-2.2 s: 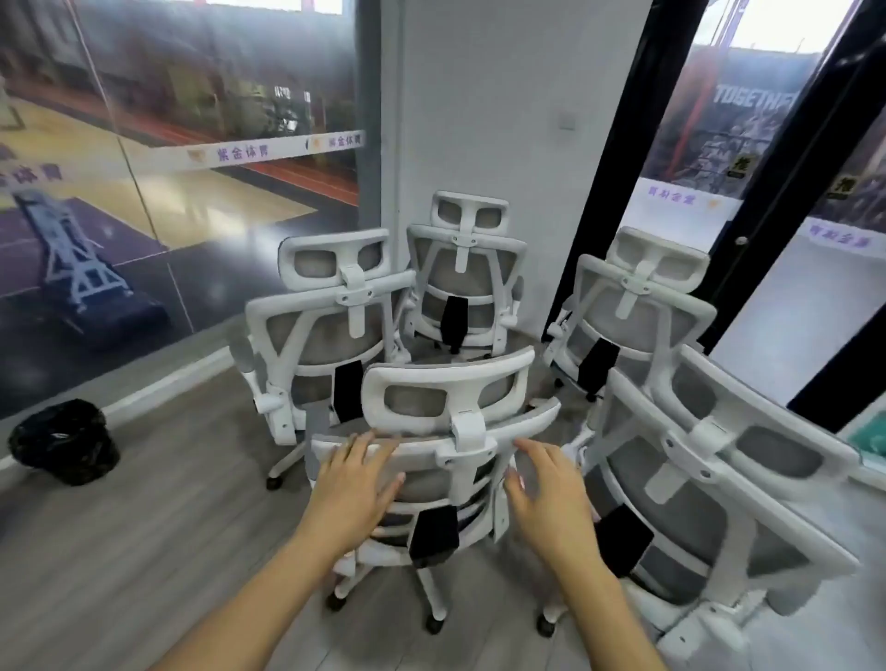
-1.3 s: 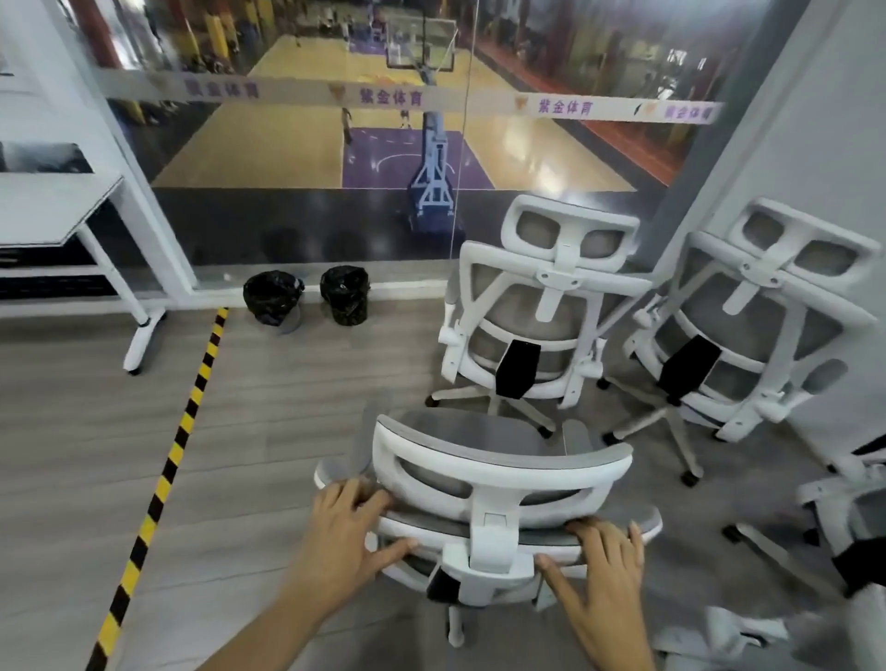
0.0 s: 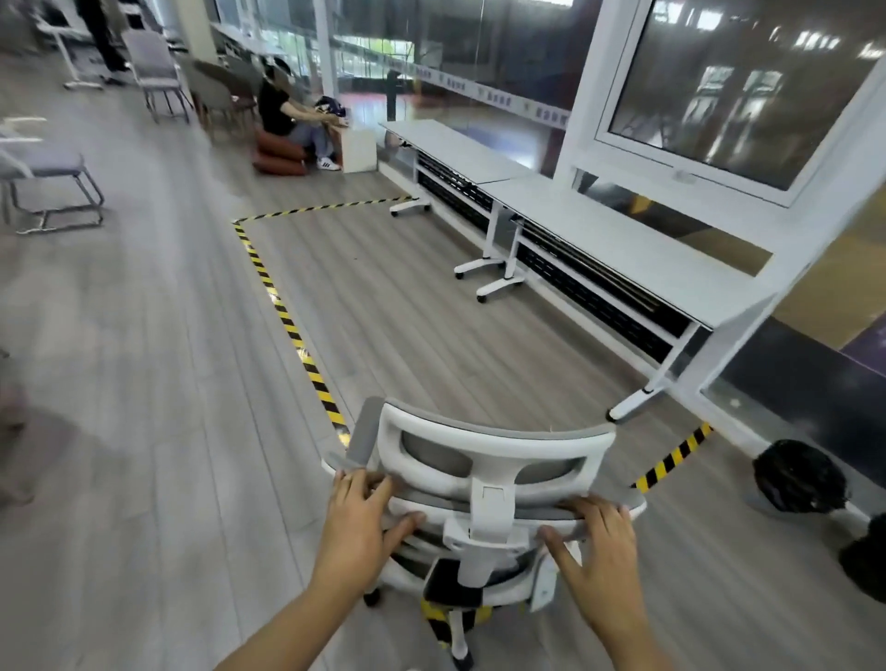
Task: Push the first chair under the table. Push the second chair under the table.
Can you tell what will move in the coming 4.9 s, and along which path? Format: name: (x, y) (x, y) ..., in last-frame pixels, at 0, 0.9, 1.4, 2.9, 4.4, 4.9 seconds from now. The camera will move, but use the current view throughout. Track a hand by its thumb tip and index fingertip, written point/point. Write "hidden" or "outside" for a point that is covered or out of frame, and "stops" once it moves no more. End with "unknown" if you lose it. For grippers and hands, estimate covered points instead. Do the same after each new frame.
white mesh office chair: (478, 533) (348, 235) (340, 169) (326, 106) (307, 67) hidden
left hand: (419, 513)/(399, 494) (322, 223)/(317, 225) (322, 166)/(317, 166) (314, 102)/(313, 102) (310, 82)/(320, 87) (297, 98)/(306, 100)
right hand: (547, 528)/(562, 508) (383, 232)/(392, 231) (368, 172)/(372, 171) (339, 103)/(345, 106) (310, 88)/(317, 82) (291, 101)/(295, 95)

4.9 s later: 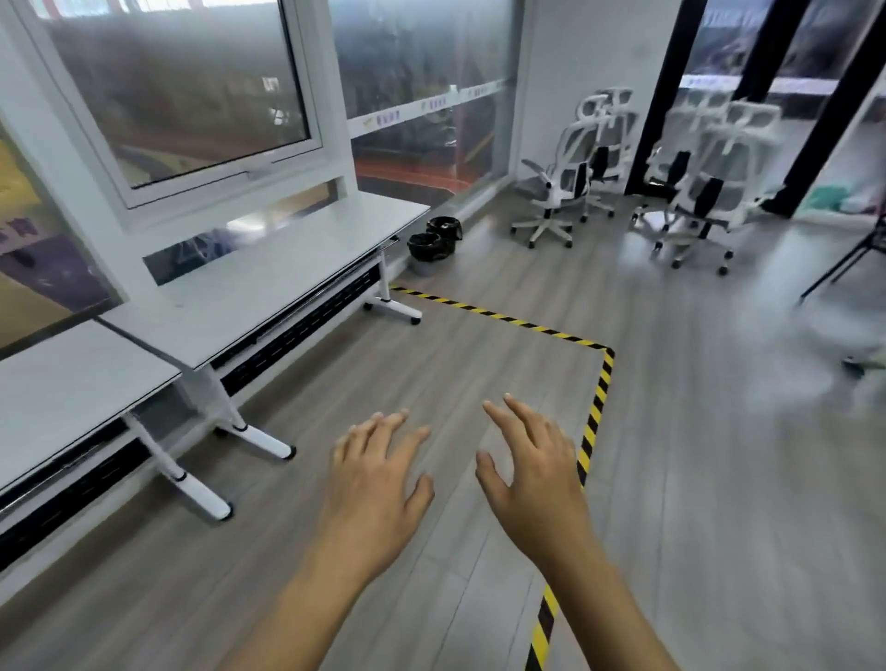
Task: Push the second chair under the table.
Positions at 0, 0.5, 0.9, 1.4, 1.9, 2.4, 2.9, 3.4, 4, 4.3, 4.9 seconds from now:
white mesh office chair: (568, 173) (568, 173) (568, 173) (568, 173) (568, 173) (568, 173) (568, 173) (568, 173) (569, 176) (570, 181) (563, 193)
left hand: (435, 463)/(432, 425) (568, 280)/(567, 265) (629, 221)/(630, 214) (643, 169)/(641, 167) (628, 137)/(627, 135) (625, 120)/(624, 119) (613, 107)/(612, 107) (606, 108)/(604, 108) (594, 118)/(587, 121) (600, 119)/(594, 122) (607, 124)/(602, 129)
right hand: (488, 443)/(496, 397) (602, 280)/(609, 257) (656, 226)/(665, 208) (659, 173)/(664, 161) (643, 140)/(646, 131) (637, 119)/(640, 113) (626, 105)/(627, 100) (619, 105)/(619, 101) (609, 114)/(606, 115) (609, 117)/(605, 118) (600, 121)/(593, 124)

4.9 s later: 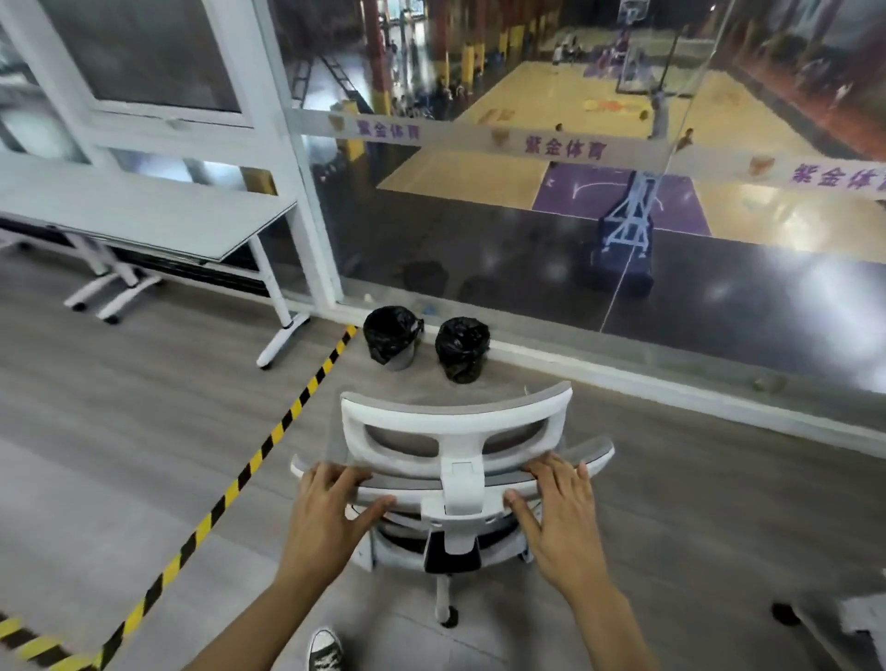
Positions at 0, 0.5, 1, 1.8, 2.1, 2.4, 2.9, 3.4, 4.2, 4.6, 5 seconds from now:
white mesh office chair: (457, 501) (284, 496) (74, 495) outside outside outside outside outside outside outside outside
left hand: (388, 498)/(371, 482) (113, 525)/(109, 511) outside outside outside outside outside outside outside outside outside
right hand: (510, 489)/(523, 466) (262, 462)/(277, 441) (18, 440)/(43, 422) outside outside outside outside outside outside outside outside

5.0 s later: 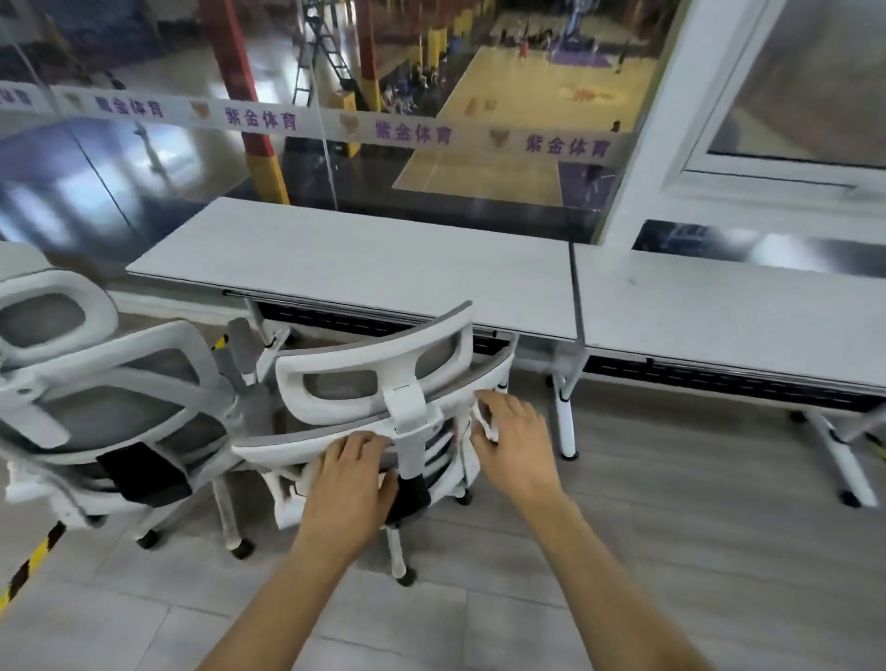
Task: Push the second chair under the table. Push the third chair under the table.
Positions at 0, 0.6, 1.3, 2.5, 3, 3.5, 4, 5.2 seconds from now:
left hand: (389, 476)/(387, 446) (801, 583)/(817, 540) outside unknown
right hand: (477, 426)/(478, 397) outside outside unknown

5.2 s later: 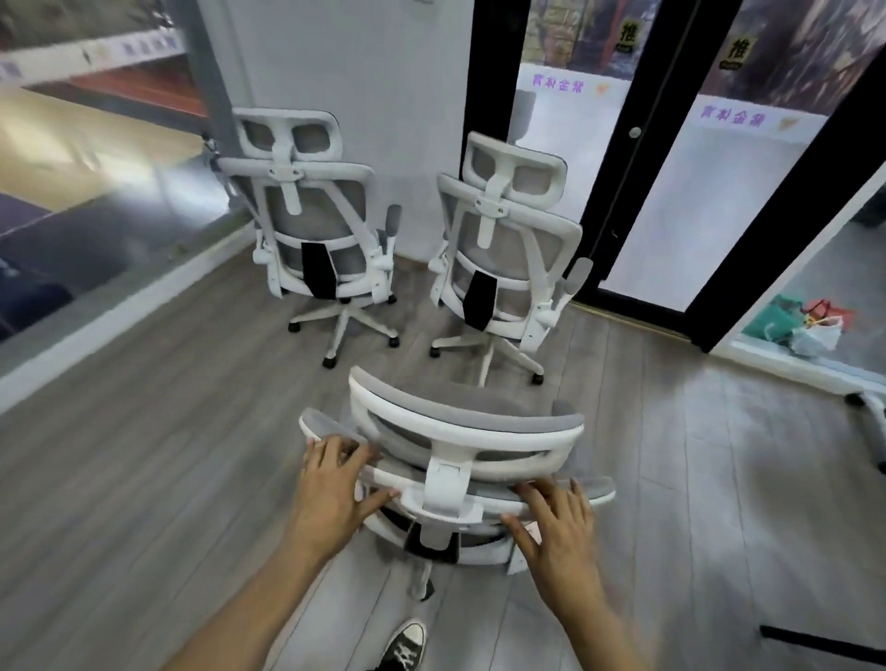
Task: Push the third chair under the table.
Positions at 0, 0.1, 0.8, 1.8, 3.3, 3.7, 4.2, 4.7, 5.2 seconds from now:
white mesh office chair: (446, 495) (428, 503) outside hidden hidden hidden hidden hidden hidden
left hand: (396, 489)/(378, 461) (366, 516)/(343, 488) outside unknown
right hand: (509, 512)/(517, 493) (486, 521)/(492, 497) outside unknown

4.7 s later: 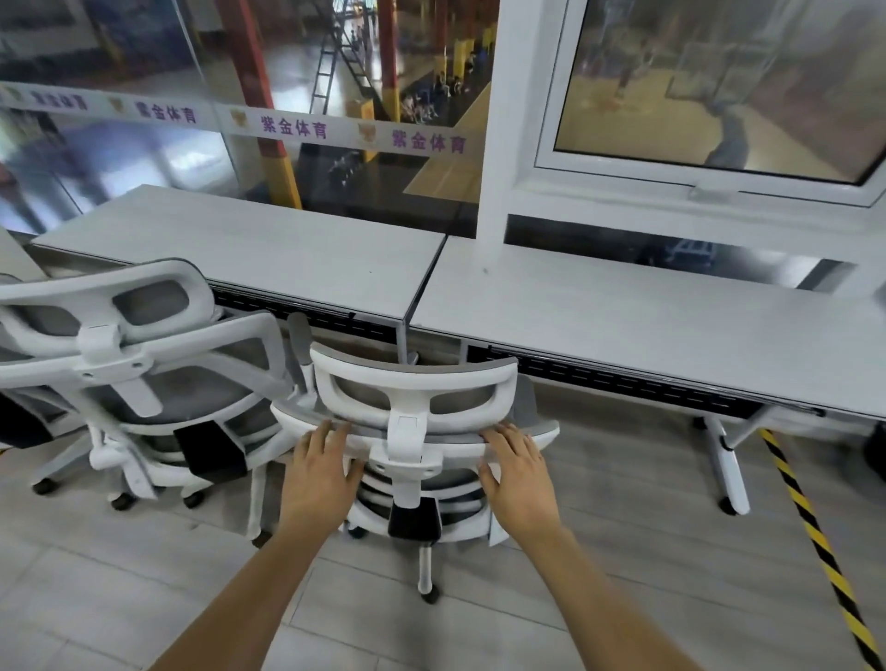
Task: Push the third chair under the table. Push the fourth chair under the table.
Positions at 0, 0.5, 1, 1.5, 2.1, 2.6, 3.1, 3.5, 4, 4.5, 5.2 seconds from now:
white mesh office chair: (413, 459) (411, 440) (411, 440) hidden hidden hidden hidden hidden hidden hidden hidden
left hand: (360, 460)/(348, 433) (528, 519)/(536, 494) outside unknown
right hand: (485, 461)/(484, 433) (609, 523)/(614, 487) outside unknown

